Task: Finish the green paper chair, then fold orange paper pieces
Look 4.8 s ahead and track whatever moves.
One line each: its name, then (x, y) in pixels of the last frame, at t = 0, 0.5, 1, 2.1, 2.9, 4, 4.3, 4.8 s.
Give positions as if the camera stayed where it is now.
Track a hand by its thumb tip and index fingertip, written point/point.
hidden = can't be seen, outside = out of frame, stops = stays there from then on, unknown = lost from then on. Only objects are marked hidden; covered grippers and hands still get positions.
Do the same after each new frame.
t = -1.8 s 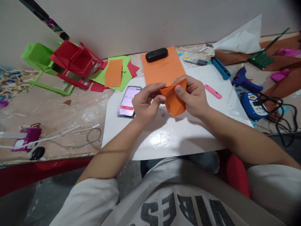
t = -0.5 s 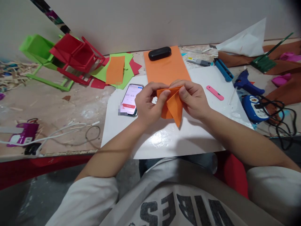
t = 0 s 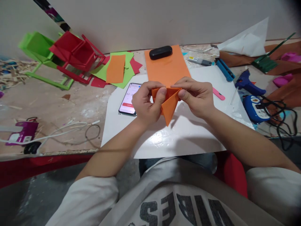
folded orange paper piece: (169, 104) (166, 104) (167, 106) (169, 110) (169, 112) stops
left hand: (166, 88)/(164, 89) (164, 89)/(162, 89) (173, 92)/(166, 93) (176, 95)/(170, 98) (179, 102)/(170, 100) (175, 96)/(172, 99) (170, 96)/(172, 99) (174, 96)/(172, 98)
right hand: (176, 93)/(171, 92) (174, 99)/(171, 97) (172, 100)/(170, 100) (171, 105)/(172, 101) (171, 104)/(171, 101) (174, 99)/(173, 100) (174, 98)/(175, 99) (174, 98)/(174, 98)

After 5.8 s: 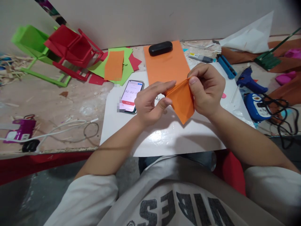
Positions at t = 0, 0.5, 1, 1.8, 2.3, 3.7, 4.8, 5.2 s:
folded orange paper piece: (182, 100) (178, 97) (174, 91) (174, 91) (177, 95) (175, 103) (180, 98) (178, 97)
left hand: (171, 102)/(174, 85) (165, 88)/(171, 82) (162, 84)/(165, 81) (165, 86)/(165, 84) (169, 101)/(168, 90) (173, 91)/(168, 95) (168, 91)/(172, 87) (170, 87)/(169, 87)
right hand: (192, 79)/(187, 82) (191, 81)/(186, 82) (179, 88)/(180, 85) (183, 84)/(183, 83) (187, 82)/(185, 81) (180, 87)/(181, 87) (190, 76)/(183, 81) (186, 81)/(182, 86)

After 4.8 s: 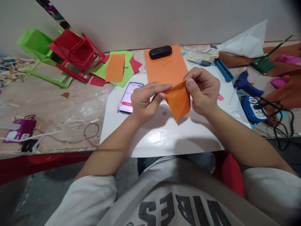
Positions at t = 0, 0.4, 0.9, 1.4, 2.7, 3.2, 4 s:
folded orange paper piece: (178, 100) (177, 98) (175, 99) (172, 93) (170, 85) (184, 87) (178, 67)
left hand: (166, 92)/(170, 89) (169, 89)/(168, 89) (169, 92)/(167, 93) (168, 85)/(162, 93) (159, 74)/(155, 84) (175, 100)/(171, 104) (180, 89)/(173, 98)
right hand: (187, 79)/(182, 83) (184, 83)/(181, 88) (180, 88)/(178, 90) (177, 84)/(178, 90) (176, 78)/(178, 80) (181, 78)/(189, 81) (171, 83)/(175, 100)

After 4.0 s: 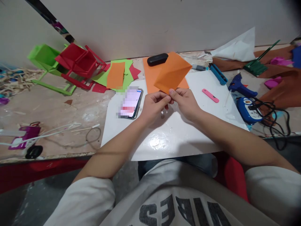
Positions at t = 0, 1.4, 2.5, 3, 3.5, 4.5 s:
folded orange paper piece: (172, 73) (170, 78) (173, 79) (172, 88) (163, 88) (162, 85)
left hand: (175, 93)/(170, 102) (170, 91)/(166, 95) (176, 95)/(169, 101) (167, 87)/(161, 87) (158, 81)/(154, 89) (143, 69)/(147, 80)
right hand: (166, 88)/(172, 103) (164, 91)/(167, 93) (188, 70)/(184, 77) (181, 75)/(182, 82) (163, 97)/(170, 99) (163, 98)/(172, 104)

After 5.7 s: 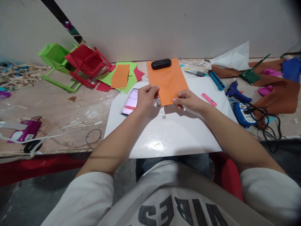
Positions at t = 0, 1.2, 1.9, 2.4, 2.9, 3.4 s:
folded orange paper piece: (167, 93) (172, 92) (173, 88) (172, 92) (172, 90) (170, 90)
left hand: (160, 84)/(154, 95) (169, 92)/(166, 100) (173, 98)/(169, 102) (176, 103)/(167, 83) (169, 88)/(170, 85) (164, 80)/(171, 84)
right hand: (169, 101)/(178, 107) (170, 93)/(181, 98) (180, 78)/(188, 93) (171, 97)/(175, 102) (174, 85)/(180, 87) (169, 89)/(178, 85)

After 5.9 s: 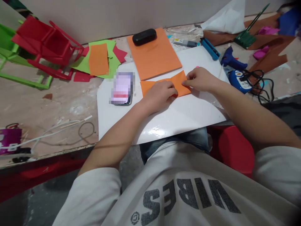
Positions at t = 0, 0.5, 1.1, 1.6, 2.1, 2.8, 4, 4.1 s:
left hand: (173, 95)/(176, 97) (175, 97)/(177, 99) (173, 100)/(176, 101) (173, 101)/(176, 101) (170, 100)/(176, 102) (167, 91)/(164, 90) (166, 89)/(165, 94) (166, 89)/(165, 93)

